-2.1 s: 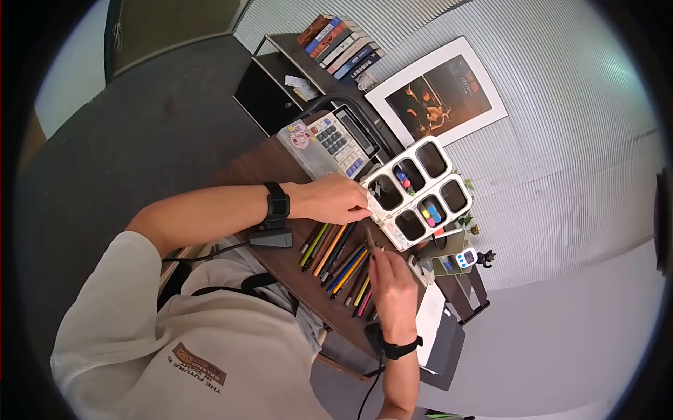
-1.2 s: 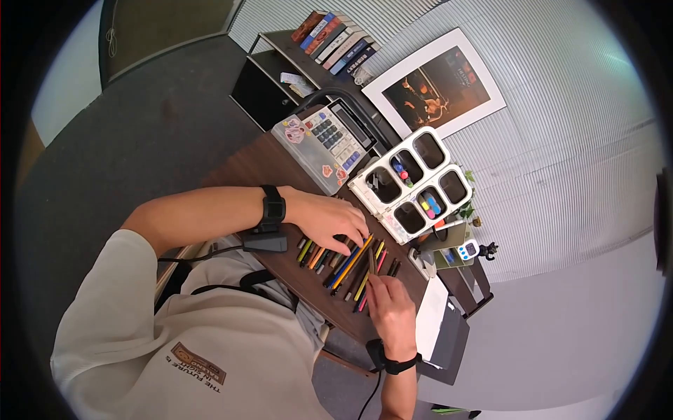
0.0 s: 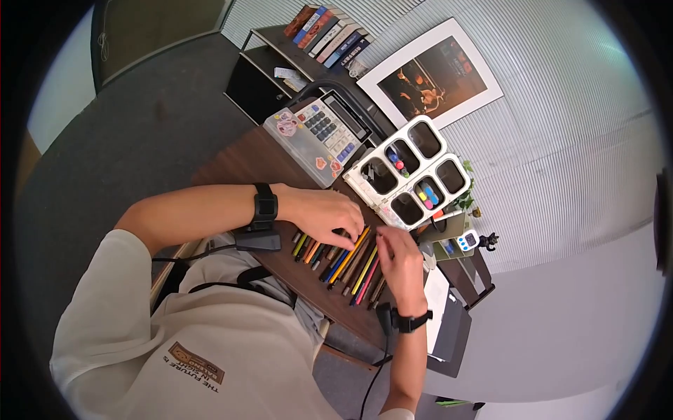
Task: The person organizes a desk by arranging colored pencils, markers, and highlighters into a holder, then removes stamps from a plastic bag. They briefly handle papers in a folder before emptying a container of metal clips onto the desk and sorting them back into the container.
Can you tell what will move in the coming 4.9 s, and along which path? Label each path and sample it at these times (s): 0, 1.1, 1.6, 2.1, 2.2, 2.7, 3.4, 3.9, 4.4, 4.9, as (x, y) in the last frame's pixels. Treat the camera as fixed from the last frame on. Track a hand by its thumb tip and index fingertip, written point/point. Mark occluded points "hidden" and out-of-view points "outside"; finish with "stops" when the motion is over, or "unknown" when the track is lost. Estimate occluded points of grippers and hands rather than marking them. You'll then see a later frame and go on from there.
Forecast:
black pen with white cap: hidden hidden (374, 181) (338, 226) (341, 227) (369, 250) (362, 273) (362, 273) (362, 273) (354, 271)
black pen with white cap: hidden hidden (377, 183) (341, 228) (343, 229) (370, 252) (381, 267) (369, 275) stops
black pen: hidden hidden (373, 181) (321, 242) (317, 243) (313, 240) (307, 235) (305, 236) hidden hidden
left hand: (345, 252)/(350, 242) (360, 182)/(345, 182) (361, 182)/(342, 183) (351, 209)/(341, 201) (347, 213)/(341, 204) (351, 216)/(349, 208) (346, 228)/(333, 218) (341, 231)/(337, 223) (347, 234)/(340, 214) (347, 240)/(342, 214)
right hand: (381, 239)/(383, 229) (368, 185)/(369, 172) (388, 208)/(386, 193) (336, 260)/(331, 236) (339, 262)/(334, 238) (374, 283)/(372, 265) (384, 292)/(386, 285) (368, 290)/(370, 282) (371, 283)/(373, 278) (360, 278)/(361, 268)

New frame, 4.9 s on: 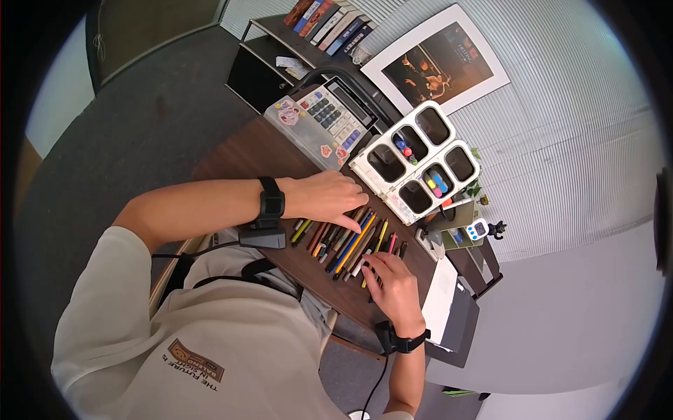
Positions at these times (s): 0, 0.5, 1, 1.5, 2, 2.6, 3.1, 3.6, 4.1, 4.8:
left hand: (354, 230)/(349, 203) (355, 217)/(347, 208) (354, 220)/(346, 206) (357, 217)/(352, 208) (370, 211)/(369, 207) (319, 261)/(369, 227) (316, 243)/(366, 209) (315, 271)/(363, 238) (345, 274)/(384, 254) (349, 276)/(382, 256)
right hand: (368, 269)/(369, 259) (385, 266)/(387, 258) (413, 255)/(413, 253) (415, 231)/(405, 230) stops

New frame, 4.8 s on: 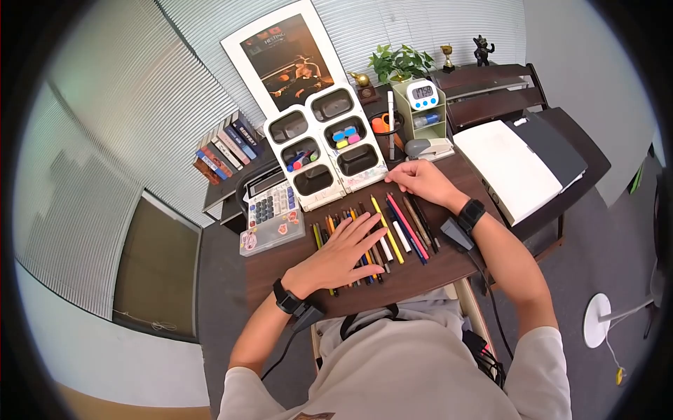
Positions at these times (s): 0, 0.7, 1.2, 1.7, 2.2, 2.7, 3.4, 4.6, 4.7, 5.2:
white marker with green end: (313, 156) (313, 156) (312, 157) (310, 157) (329, 240) (335, 251) (335, 251) (334, 257) stops
black marker with red end: (298, 166) (298, 166) (299, 165) (295, 165) (313, 251) (341, 221) (394, 220) hidden hidden hidden
left hand: (379, 271)/(384, 228) (268, 190)/(268, 183) (279, 198)/(277, 193) (273, 197)/(268, 187) (275, 196)/(272, 186) (286, 198)/(284, 190) (296, 200)/(295, 194) stops
right hand: (391, 175)/(388, 183) (376, 184)/(372, 181) (306, 168)/(299, 157) (313, 168)/(299, 157) (343, 269)/(325, 263) (369, 230)/(346, 222) (410, 248)/(402, 233) (347, 282)/(318, 232) (348, 283)/(321, 231) (348, 284)/(324, 231)

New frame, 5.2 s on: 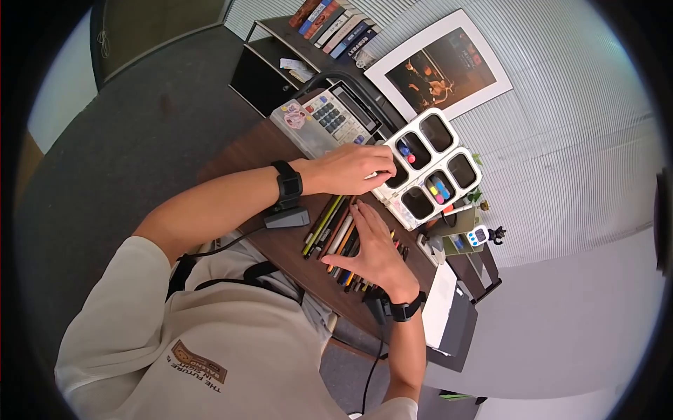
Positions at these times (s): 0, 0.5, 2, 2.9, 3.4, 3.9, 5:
thick blue marker: (405, 151) (405, 151) (405, 151) (358, 241) (360, 239) (369, 231) (356, 223)
red and white marker: (411, 159) (411, 159) (365, 255) (364, 253) (358, 256) (363, 253) (355, 257)
left hand: (386, 178)/(388, 175) (385, 162)/(391, 156) (383, 197)/(385, 194) (377, 209)/(382, 205) (370, 207)/(382, 205) (372, 213)/(388, 193) (321, 260)/(373, 226)
right hand: (325, 262)/(355, 207) (394, 184)/(417, 157) (365, 286)/(364, 268) (375, 248)/(376, 240) (375, 251)/(381, 240) (389, 238)/(395, 231) (416, 233)/(417, 230)

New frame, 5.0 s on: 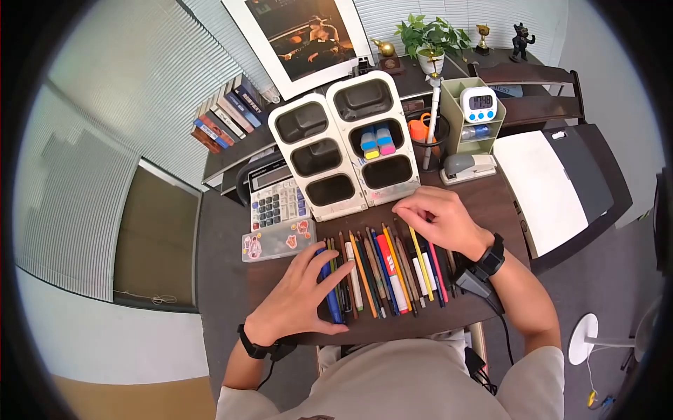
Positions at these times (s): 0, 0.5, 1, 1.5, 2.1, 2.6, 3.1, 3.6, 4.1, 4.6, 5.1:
thick blue marker: (329, 287) (341, 287) (343, 288) (345, 291) (346, 292) (348, 304) stops
pink highlighter: (387, 149) (387, 149) (387, 149) (387, 149) (387, 149) (387, 149) (388, 148) (407, 225) (399, 244) (375, 255) (363, 254)
blue highlighter: (384, 138) (384, 138) (384, 138) (384, 138) (384, 138) (384, 138) (385, 139) (420, 234) (415, 243) (429, 235) (432, 252)
left hand: (343, 326)/(352, 265) (351, 331)/(357, 264) (357, 330)/(359, 266) (359, 325)/(359, 263) (361, 328)/(363, 277) (365, 192)/(360, 153) (385, 157)/(387, 134) (408, 270)/(422, 264) (405, 291)/(400, 215) (381, 291)/(370, 215) (370, 292)/(360, 221)
right hand: (404, 213)/(402, 208) (398, 217)/(397, 213) (402, 215)/(399, 211) (405, 205)/(401, 203) (415, 189)/(412, 187) (416, 190)/(413, 188) (422, 185)/(417, 184) (425, 195)/(406, 223) (401, 213)/(388, 223) (416, 217)/(423, 229) (421, 246)/(422, 220)

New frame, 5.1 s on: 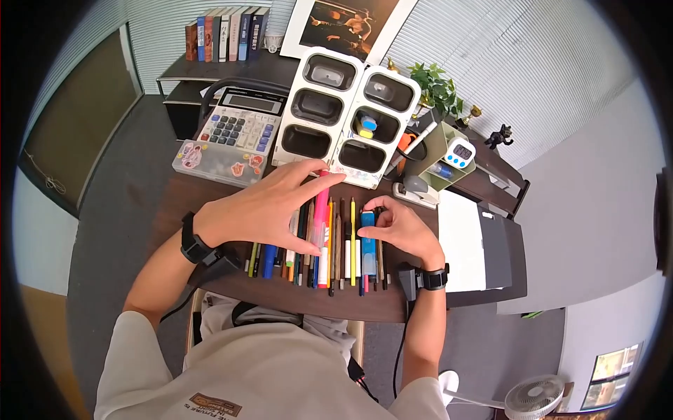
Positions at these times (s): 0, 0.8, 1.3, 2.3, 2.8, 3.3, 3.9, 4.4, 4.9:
red and white marker: (325, 249) (325, 249) (325, 249) (346, 256) (345, 262) (346, 257) (347, 251) stops
pink highlighter: (320, 211) (319, 247) (329, 249) (337, 257) (337, 246) (336, 234) (341, 248) stops
left hand: (310, 252)/(343, 177) (294, 285)/(332, 221) (308, 283)/(338, 221) (337, 285)/(363, 225) (338, 280)/(358, 225) (352, 291)/(381, 256) (284, 287)/(317, 230) (297, 286)/(331, 240) (311, 281)/(338, 245)
right hand: (362, 233)/(368, 213) (377, 201)/(376, 203) (373, 202)/(368, 202) (375, 203)/(370, 201) (373, 203)/(369, 201) (388, 195)/(382, 196) (384, 194)/(381, 196) (378, 196)/(376, 196) (380, 197)/(376, 198)

